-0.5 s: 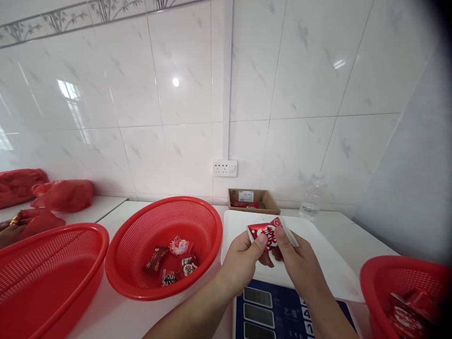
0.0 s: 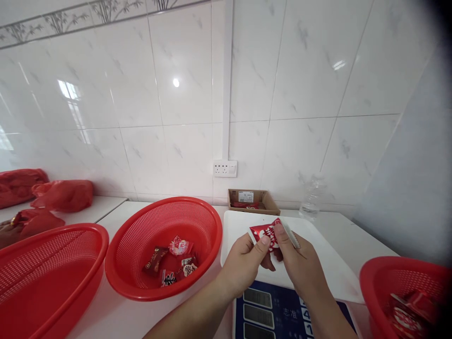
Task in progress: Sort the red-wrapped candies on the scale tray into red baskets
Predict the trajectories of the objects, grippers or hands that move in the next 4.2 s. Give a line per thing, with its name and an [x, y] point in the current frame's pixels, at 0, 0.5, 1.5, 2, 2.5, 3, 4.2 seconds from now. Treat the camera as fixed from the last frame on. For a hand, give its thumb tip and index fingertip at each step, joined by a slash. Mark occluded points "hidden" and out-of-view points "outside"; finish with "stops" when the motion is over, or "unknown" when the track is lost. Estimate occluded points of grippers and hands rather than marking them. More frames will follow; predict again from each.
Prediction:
left hand: [268, 233]/[273, 250] [268, 234]/[273, 249] [270, 235]/[274, 249] [271, 235]/[276, 253] [278, 241]/[280, 259] [275, 242]/[280, 258] [270, 236]/[279, 256]

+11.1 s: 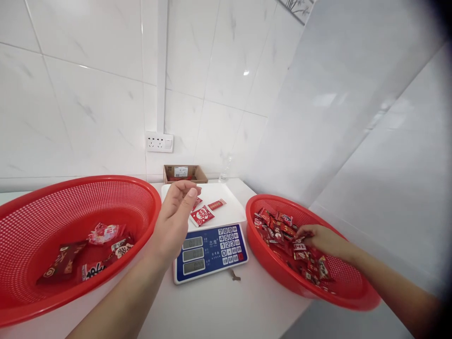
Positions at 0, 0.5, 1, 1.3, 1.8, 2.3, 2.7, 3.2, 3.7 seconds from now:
dark maroon candy packet: hidden [249, 228] [198, 192] [191, 190] [190, 193] [189, 194] [185, 193] [193, 196] [191, 194]
red candy packet with gold lettering: hidden hidden [219, 214] [235, 257] [235, 262] [235, 267] [230, 233] [229, 214] [225, 207]
small red candy with white label: hidden hidden [216, 297] [216, 297] [225, 298] [228, 246] [226, 215] [228, 199] [226, 193]
left hand: [194, 188]/[197, 189] [245, 241]/[240, 212] [202, 196]/[205, 189] [199, 193]/[201, 187] [201, 195]/[202, 191] [200, 192]/[203, 194] [196, 190]/[200, 192] [201, 191]/[207, 196] [197, 189]/[203, 198]
right hand: [306, 242]/[297, 239] [253, 232]/[246, 227] [217, 208]/[218, 196] [226, 251]/[224, 252] [226, 315]/[214, 284] [225, 253]/[220, 247] [226, 213]/[222, 226] [225, 199]/[223, 202] [223, 191]/[220, 194]

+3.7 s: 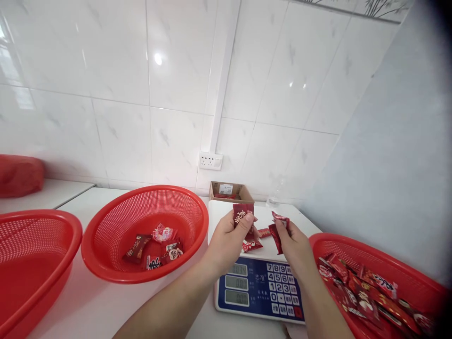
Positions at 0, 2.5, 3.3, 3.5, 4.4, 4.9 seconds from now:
dark maroon candy packet: [244, 215] hidden hidden hidden [238, 249] [245, 229]
red candy packet with gold lettering: [278, 236] [268, 249] [257, 236] [270, 227] [274, 244] [274, 244]
small red candy with white label: [281, 220] [279, 236] hidden hidden [260, 277] [260, 264]
left hand: [251, 212]/[255, 221] [273, 259]/[267, 275] [254, 240]/[249, 255] [250, 236]/[246, 244] [233, 222]/[248, 225] [243, 226]/[250, 233]
right hand: [276, 217]/[270, 220] [277, 237]/[272, 229] [261, 226]/[263, 231] [272, 222]/[272, 227] [236, 249]/[248, 266] [244, 234]/[252, 253]

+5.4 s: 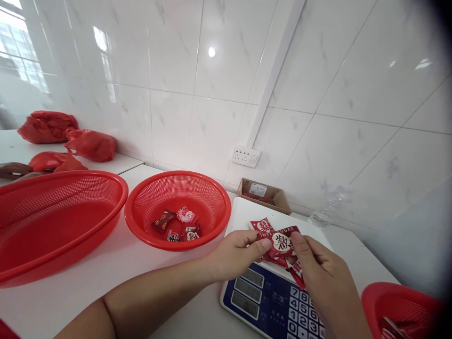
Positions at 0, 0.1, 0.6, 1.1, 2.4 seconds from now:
dark maroon candy packet: [282, 243] [284, 243] [282, 243] [281, 243] [303, 236]
left hand: [276, 241]/[274, 255] [277, 240]/[275, 256] [276, 241]/[273, 264] [274, 238]/[267, 262] [260, 224]/[261, 252]
right hand: [288, 232]/[283, 251] [289, 233]/[279, 245] [282, 232]/[274, 249] [280, 233]/[279, 258] [300, 237]/[300, 230]

